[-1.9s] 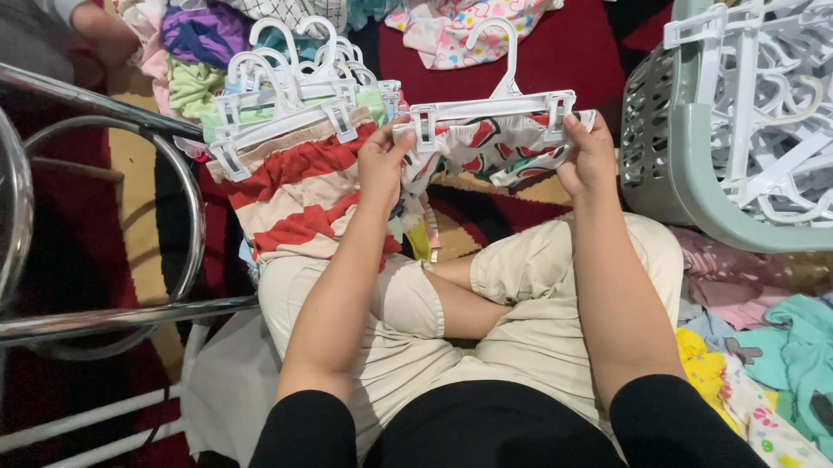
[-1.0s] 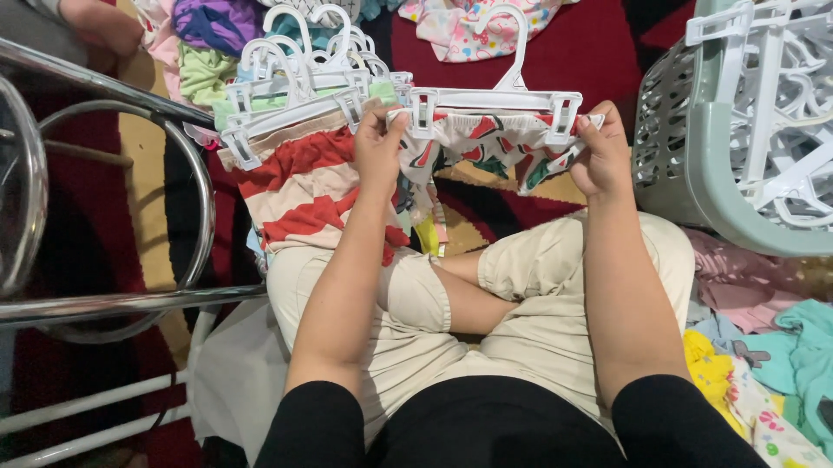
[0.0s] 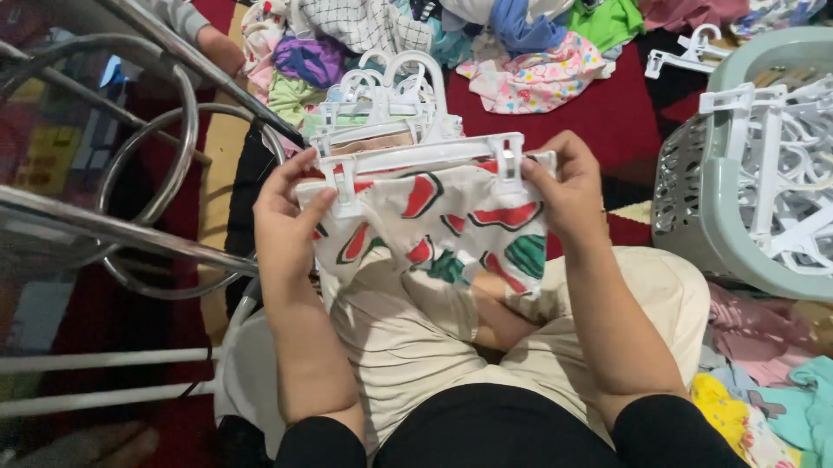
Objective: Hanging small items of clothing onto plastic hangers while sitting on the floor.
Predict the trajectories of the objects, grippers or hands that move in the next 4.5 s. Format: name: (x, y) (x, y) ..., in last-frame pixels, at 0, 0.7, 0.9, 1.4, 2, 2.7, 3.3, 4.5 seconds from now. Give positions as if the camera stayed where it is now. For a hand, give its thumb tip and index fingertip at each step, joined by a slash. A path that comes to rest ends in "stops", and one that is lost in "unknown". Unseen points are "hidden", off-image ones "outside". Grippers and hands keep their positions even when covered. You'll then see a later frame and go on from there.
watermelon-print shorts on a white hanger: (432, 218) (393, 207) (391, 203) (385, 200) (363, 201) stops
mint green printed shorts: (804, 409) (804, 409) (804, 409) (804, 409) (804, 409) outside outside (531, 193)
left hand: (338, 191)/(310, 150) (395, 210)/(376, 169) (402, 207)/(383, 167) (399, 206)/(382, 170) (652, 348)/(681, 325) (753, 385)/(776, 379) (772, 392)/(817, 299) (497, 191)/(485, 182)
right hand: (524, 165)/(537, 162) (438, 172)/(449, 147) (445, 215)/(452, 188) (583, 273)/(582, 258) (730, 377)/(731, 377) outside outside (562, 169)/(581, 169)

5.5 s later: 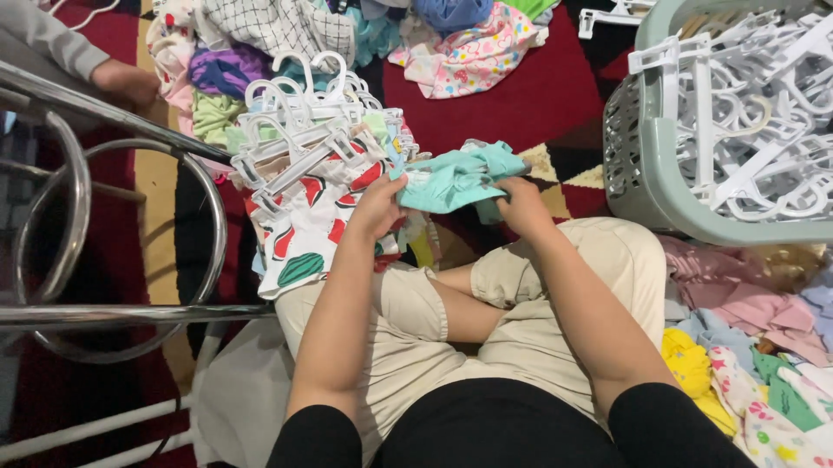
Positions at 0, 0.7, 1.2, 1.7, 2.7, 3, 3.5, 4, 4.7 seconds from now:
mint green printed shorts: (456, 178) (563, 169) (516, 183) (487, 215) outside (813, 344) (795, 349) stops
yellow star-print shorts: (685, 361) (685, 361) (685, 361) (685, 361) (685, 361) (685, 361) (734, 362) (681, 242) (480, 171)
left hand: (404, 176)/(405, 171) (415, 155)/(398, 125) (399, 148)/(383, 171) (457, 191)/(456, 190) (509, 236)/(516, 221) (634, 276)/(646, 269) (726, 371)/(771, 320) (636, 246)/(641, 220) (401, 169)/(402, 169)
right hand: (500, 201)/(492, 187) (704, 88)/(721, 68) (634, 119)/(625, 124) (513, 213)/(518, 204) outside (831, 366)/outside (758, 363)/(754, 366) (749, 241)/(745, 248) (553, 131)/(561, 138)

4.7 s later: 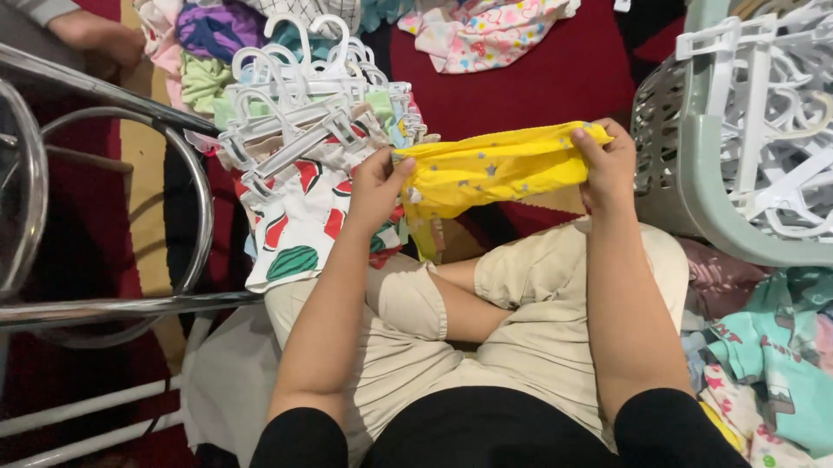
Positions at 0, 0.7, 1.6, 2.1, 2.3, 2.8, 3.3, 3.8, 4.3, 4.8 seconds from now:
yellow star-print shorts: (495, 169) (480, 193) (513, 179) (488, 204) (480, 213) (492, 215) (476, 218) stops
white plastic clip hanger: hidden hidden hidden hidden hidden outside outside outside (639, 239) (475, 137)
left hand: (409, 163)/(410, 163) (462, 188)/(470, 179) (458, 180)/(459, 173) (464, 193)/(469, 184) (452, 219)/(453, 216) (498, 209)/(509, 186) (795, 249)/outside (772, 213)/(805, 198) (524, 201)/(537, 159) (407, 149)/(417, 153)
right hand: (579, 128)/(586, 136) (468, 195)/(466, 167) (595, 140)/(589, 146) (590, 167)/(592, 147) (792, 179)/(800, 170) outside outside outside (698, 163)/(676, 153) (560, 138)/(548, 135)

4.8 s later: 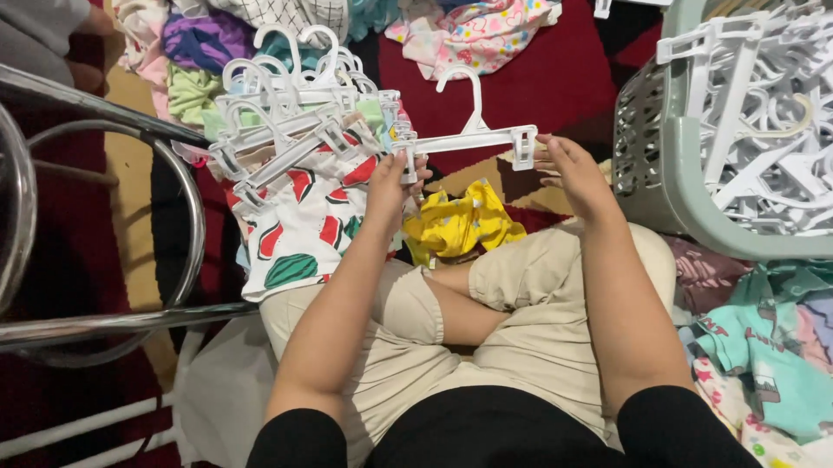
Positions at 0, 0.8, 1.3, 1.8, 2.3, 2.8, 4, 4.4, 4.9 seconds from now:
yellow star-print shorts: (462, 224) (462, 224) (462, 224) (474, 219) (480, 217) (468, 220) (460, 180) (463, 179) (467, 183)
white plastic clip hanger: (469, 139) (476, 152) (477, 155) (500, 151) (529, 146) (506, 141) stops
left hand: (400, 152)/(410, 156) (413, 159)/(423, 160) (432, 164)/(428, 161) (453, 203)/(439, 178) (456, 218)/(451, 205) (460, 209)/(463, 203) (389, 158)/(385, 140) (394, 160)/(391, 145) (407, 163)/(405, 150)
right hand: (552, 141)/(540, 138) (539, 140)/(530, 143) (532, 146)/(530, 140) (560, 147)/(564, 142) (561, 156)/(596, 139) (495, 212)/(475, 197) (536, 146)/(531, 140) (543, 140)/(536, 135) (507, 168)/(525, 143)

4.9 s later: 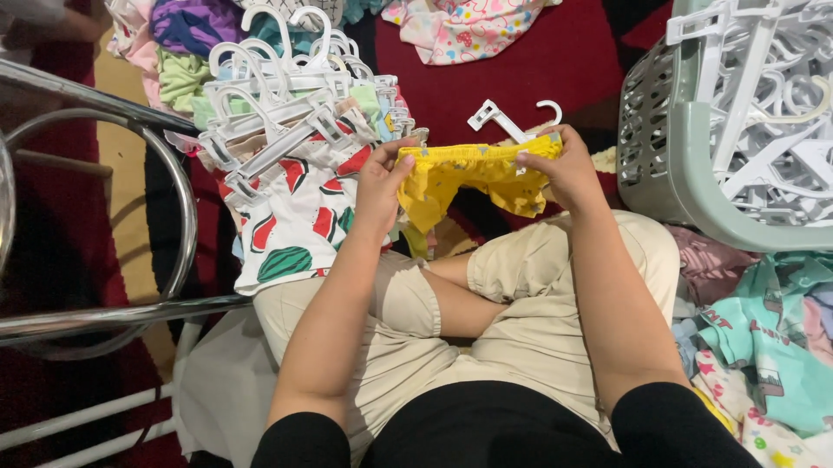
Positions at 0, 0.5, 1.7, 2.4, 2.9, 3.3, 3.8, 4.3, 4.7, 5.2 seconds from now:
yellow star-print shorts: (474, 175) (472, 171) (484, 186) (478, 198) (511, 182) (495, 204) (482, 216) (495, 210) (491, 211) (485, 215)
white plastic clip hanger: (512, 126) (512, 126) (512, 126) (512, 126) (512, 126) (512, 126) (512, 126) (520, 136) (514, 142) (500, 151)
left hand: (414, 156)/(411, 142) (403, 150)/(399, 134) (484, 191)/(478, 187) (460, 198)/(464, 187) (446, 186)/(447, 190) (460, 220)/(455, 215) (457, 230)/(452, 222) (458, 219)/(455, 214) (452, 209)/(458, 193) (439, 196)/(441, 196)
right hand: (516, 160)/(535, 134) (529, 162)/(546, 133) (500, 174)/(505, 145) (494, 182)/(484, 171) (576, 138)/(578, 121) (528, 172)/(520, 163) (513, 208)/(506, 197) (524, 170)/(530, 162) (529, 176)/(523, 179) (538, 178)/(535, 156)

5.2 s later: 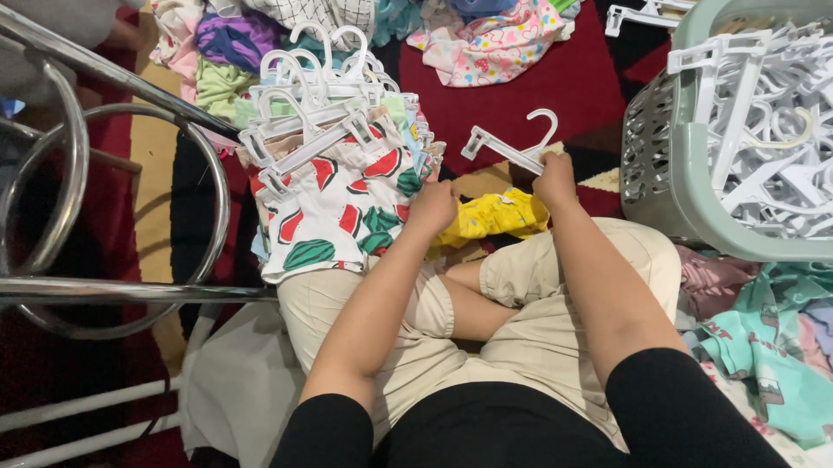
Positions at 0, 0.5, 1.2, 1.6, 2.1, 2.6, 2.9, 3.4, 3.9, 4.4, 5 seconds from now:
yellow star-print shorts: (495, 216) (485, 217) (482, 214) (490, 209) (489, 206) (489, 207) (486, 207) (485, 209) (484, 210) (481, 211) (477, 211)
white plastic clip hanger: (513, 153) (493, 174) (519, 169) (529, 165) (530, 159) (531, 165) (531, 167) (529, 167) (531, 168) (531, 167) (527, 161)
left hand: (451, 198)/(452, 199) (456, 179)/(444, 168) (471, 186)/(468, 178) (465, 198)/(464, 172) (451, 190)/(461, 181) (459, 188)/(469, 182) (462, 183)/(464, 181) (466, 193)/(465, 190) (467, 194)/(466, 191) (468, 198)/(466, 192) (474, 194)/(471, 185)
right hand: (545, 184)/(542, 164) (532, 195)/(526, 180) (482, 192)/(478, 162) (500, 181)/(499, 164) (509, 177)/(508, 164) (504, 180)/(507, 174) (505, 182)/(504, 178) (503, 185)/(502, 181) (502, 187)/(500, 185) (499, 188)/(498, 186) (493, 189)/(491, 179)

